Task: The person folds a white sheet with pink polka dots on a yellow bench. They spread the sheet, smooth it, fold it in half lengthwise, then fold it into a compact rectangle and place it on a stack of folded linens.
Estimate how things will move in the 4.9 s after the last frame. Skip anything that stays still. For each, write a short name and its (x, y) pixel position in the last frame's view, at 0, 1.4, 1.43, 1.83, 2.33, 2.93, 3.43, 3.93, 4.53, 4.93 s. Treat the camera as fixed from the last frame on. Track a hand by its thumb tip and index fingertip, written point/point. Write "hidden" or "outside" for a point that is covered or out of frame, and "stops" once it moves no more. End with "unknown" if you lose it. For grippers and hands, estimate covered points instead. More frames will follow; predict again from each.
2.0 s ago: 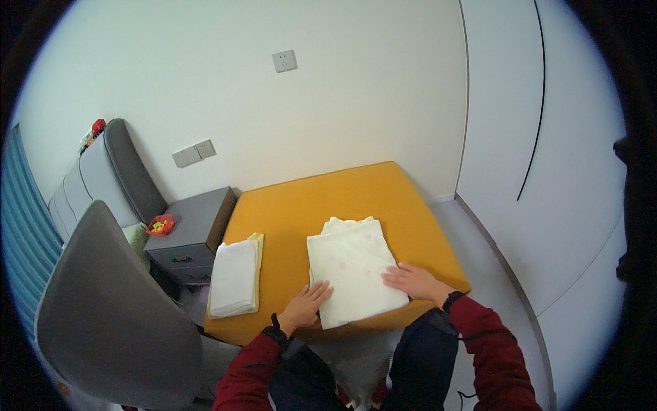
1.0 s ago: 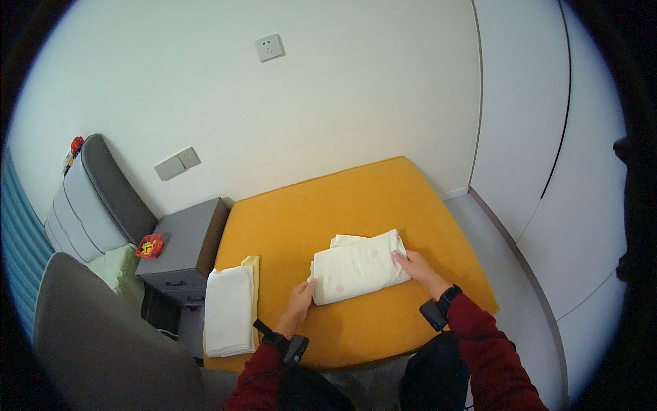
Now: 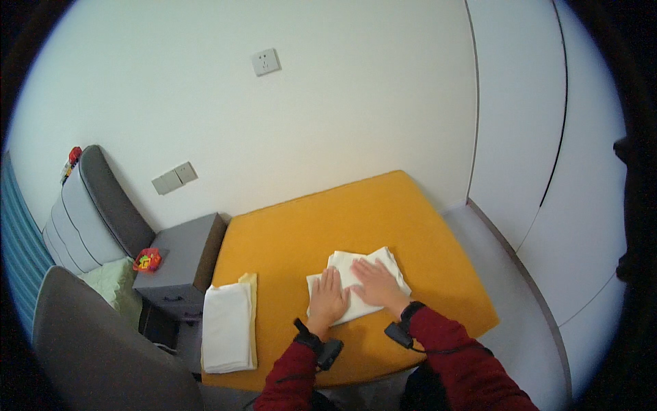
white sheet with pink polka dots: (358, 286) (353, 281) (353, 279) (369, 315) (366, 336) stops
left hand: (345, 288)/(333, 270) (326, 313)/(321, 296) (324, 309)/(318, 294) (307, 297)/(319, 301) (325, 321)/(317, 306) (351, 331)/(333, 312) (349, 326)/(340, 305) (355, 327)/(340, 309) (328, 342)/(318, 325) (367, 357)/(359, 339)
right hand: (356, 285)/(356, 265) (396, 291)/(392, 277) (395, 288)/(392, 275) (422, 269)/(417, 268) (395, 300)/(394, 285) (387, 317)/(394, 296) (382, 319)/(377, 301) (368, 327)/(373, 305) (415, 325)/(418, 301) (383, 356)/(384, 331)

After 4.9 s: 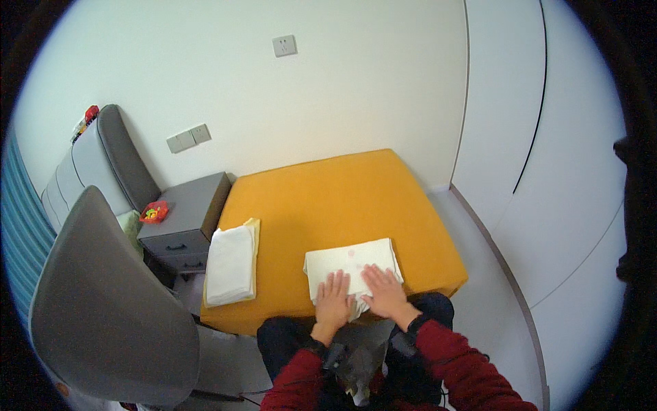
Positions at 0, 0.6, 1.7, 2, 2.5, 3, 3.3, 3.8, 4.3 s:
white sheet with pink polka dots: (352, 273) (351, 274) (352, 273) (351, 275) (351, 274) (349, 273) (351, 271) (338, 271) (371, 253)
left hand: (351, 294)/(345, 276) (346, 267)/(339, 251) (339, 293)/(333, 298) (348, 270)/(337, 254) (328, 268)/(312, 253) (340, 309)/(329, 289) (376, 281)/(365, 269) (365, 265)/(354, 261) (339, 265)/(340, 258)
right hand: (364, 295)/(366, 272) (354, 267)/(355, 250) (387, 290)/(387, 282) (355, 267)/(356, 254) (364, 261)/(376, 243) (377, 293)/(386, 271) (386, 273)/(393, 271) (362, 291)/(366, 274) (353, 302)/(349, 286)

